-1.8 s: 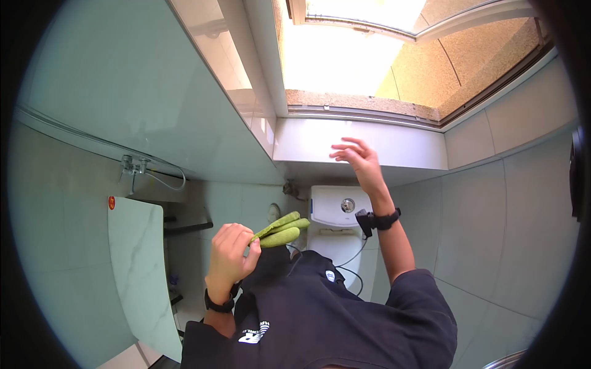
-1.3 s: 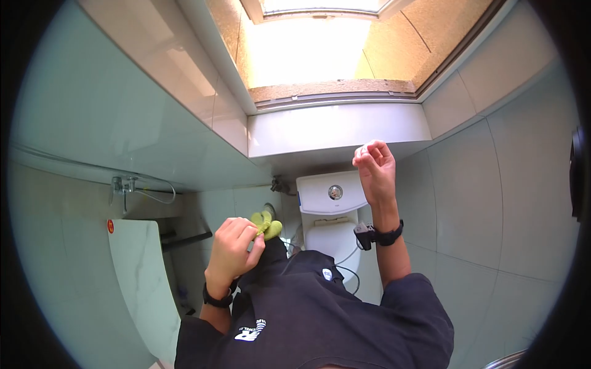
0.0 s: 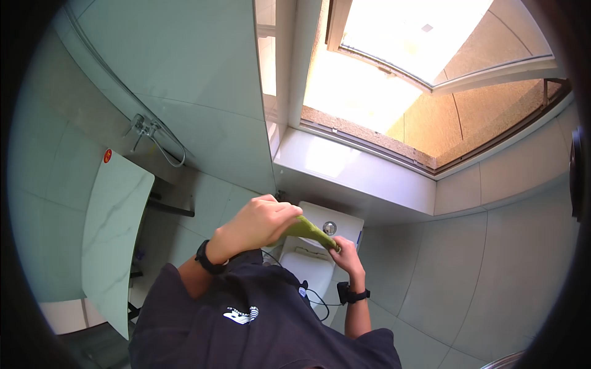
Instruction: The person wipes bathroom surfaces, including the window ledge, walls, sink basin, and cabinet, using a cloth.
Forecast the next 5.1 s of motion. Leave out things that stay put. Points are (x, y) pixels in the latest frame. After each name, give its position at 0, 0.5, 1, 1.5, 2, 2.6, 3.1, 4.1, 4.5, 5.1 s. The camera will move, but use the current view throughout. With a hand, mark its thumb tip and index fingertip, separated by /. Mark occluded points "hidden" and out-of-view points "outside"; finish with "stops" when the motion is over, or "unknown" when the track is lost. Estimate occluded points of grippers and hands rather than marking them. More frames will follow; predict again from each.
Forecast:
green cleaning cloth: (308, 231) (299, 223) (316, 158) (353, 152) (421, 174) (418, 177) (348, 155) (404, 182) (416, 173) (411, 169)
left hand: (296, 222)/(297, 215) (260, 200)/(258, 198) (298, 151)/(290, 135) (344, 159)/(342, 142) (418, 182)/(417, 173) (415, 185)/(415, 176) (341, 161)/(339, 148) (390, 191)/(400, 177) (411, 184)/(412, 169) (408, 173)/(410, 164)
right hand: (331, 248)/(331, 240) (350, 235)/(350, 231) (330, 160)/(341, 148) (354, 154)/(366, 142) (421, 178)/(430, 168) (419, 181)/(427, 172) (348, 161)/(357, 147) (408, 181)/(419, 172) (419, 174)/(428, 163) (412, 175)/(423, 164)

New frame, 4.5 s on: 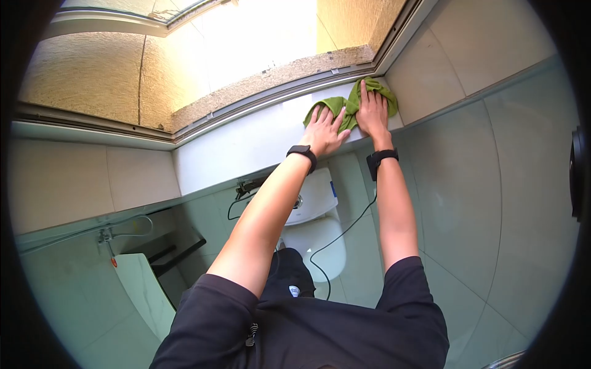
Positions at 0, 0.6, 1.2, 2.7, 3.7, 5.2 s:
green cleaning cloth: (351, 108) (345, 102) (221, 156) (346, 129) (199, 274) hidden
left hand: (349, 132)/(342, 107) (340, 116)/(339, 97) (216, 166)/(211, 146) (328, 151)/(333, 123) (159, 274)/(155, 266) unknown
right hand: (359, 103)/(363, 81) (353, 107)/(360, 84) (228, 162)/(221, 140) (363, 117)/(374, 100) (255, 259)/(245, 252) unknown

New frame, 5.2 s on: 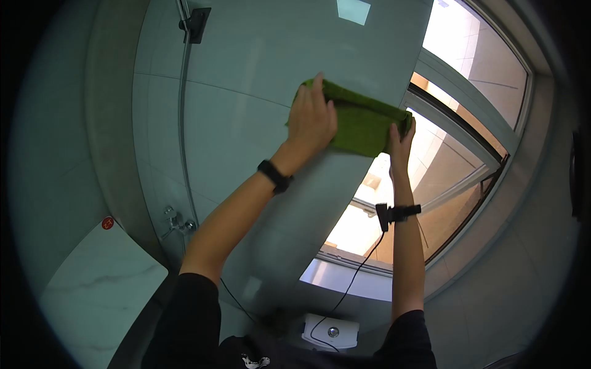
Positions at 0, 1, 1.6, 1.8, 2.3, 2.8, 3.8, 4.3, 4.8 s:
green cleaning cloth: (356, 120) (359, 91) (310, 119) (293, 147) (346, 36) outside (357, 24) (279, 174) (248, 230)
left hand: (329, 104)/(321, 77) (366, 81)/(359, 53) (322, 112)/(317, 80) (303, 146)/(300, 113) (358, 26)/outside outside (365, 39)/outside (275, 187)/(274, 177) (246, 238)/(249, 223)
right hand: (394, 124)/(410, 116) (391, 100)/(373, 94) (336, 142)/(332, 135) (316, 156)/(317, 149) (368, 53)/(372, 49) (405, 8)/(400, 12) (388, 38)/(382, 46) (289, 155)/(304, 139) (257, 222)/(266, 208)

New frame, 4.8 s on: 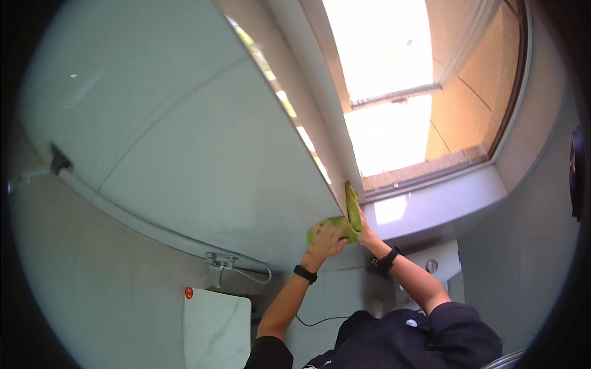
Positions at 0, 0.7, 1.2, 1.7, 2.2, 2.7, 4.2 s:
green cleaning cloth: (340, 224) (335, 164) (339, 166) (338, 160) (344, 194) (297, 186) (390, 277)
left hand: (342, 234)/(337, 218) (314, 151)/(294, 139) (316, 152)/(301, 145) (316, 161)/(293, 140) (331, 200)/(333, 186) (280, 175)/(260, 156) (344, 283)/(346, 279)
right hand: (346, 211)/(348, 189) (352, 159)/(380, 132) (355, 152)/(352, 138) (352, 145)/(340, 120) (357, 203)/(347, 187) (317, 173)/(312, 151) (416, 289)/(417, 275)

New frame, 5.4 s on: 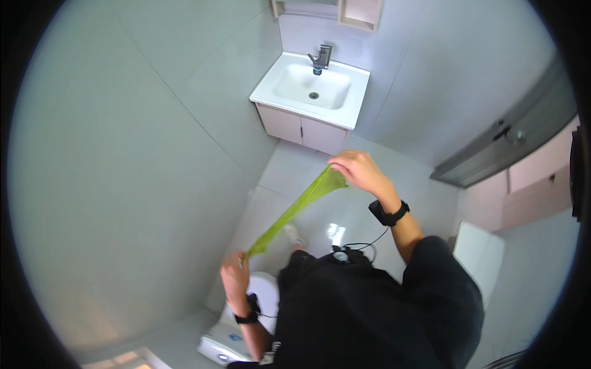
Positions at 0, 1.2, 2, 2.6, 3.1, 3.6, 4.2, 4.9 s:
green cleaning cloth: (303, 201) (357, 72) (349, 82) (361, 70) (361, 64) (349, 84) (283, 77) (280, 76)
left hand: (245, 257)/(242, 256) (326, 81)/(324, 82) (342, 89)/(341, 85) (367, 79)/(362, 72) (370, 73)/(364, 66) (348, 92)/(347, 84) (277, 75)/(272, 71) (277, 74)/(270, 69)
right hand: (332, 167)/(330, 163) (392, 69)/(390, 69) (353, 80)/(355, 72) (360, 66)/(358, 59) (361, 60)/(358, 54) (353, 85)/(352, 76) (289, 85)/(288, 76) (285, 83)/(282, 74)

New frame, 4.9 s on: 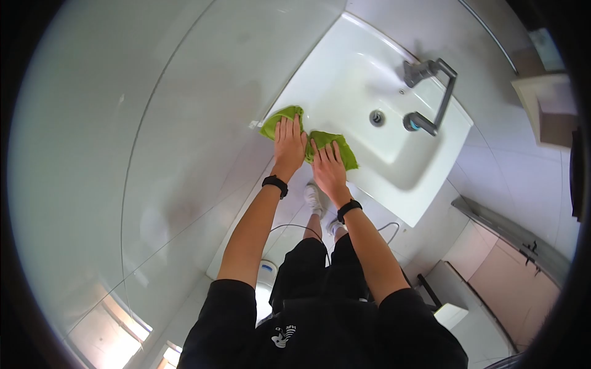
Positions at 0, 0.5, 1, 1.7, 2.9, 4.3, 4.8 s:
green cleaning cloth: (309, 141) (358, 195) (387, 298) outside (517, 296) hidden hidden
left hand: (304, 133)/(295, 115) (340, 212)/(353, 197) (327, 313)/(337, 313) outside (490, 311)/(490, 306) unknown
right hand: (314, 161)/(314, 140) (363, 213)/(365, 194) (436, 290)/(440, 294) (441, 358)/(444, 360) (533, 291)/(536, 285) unknown

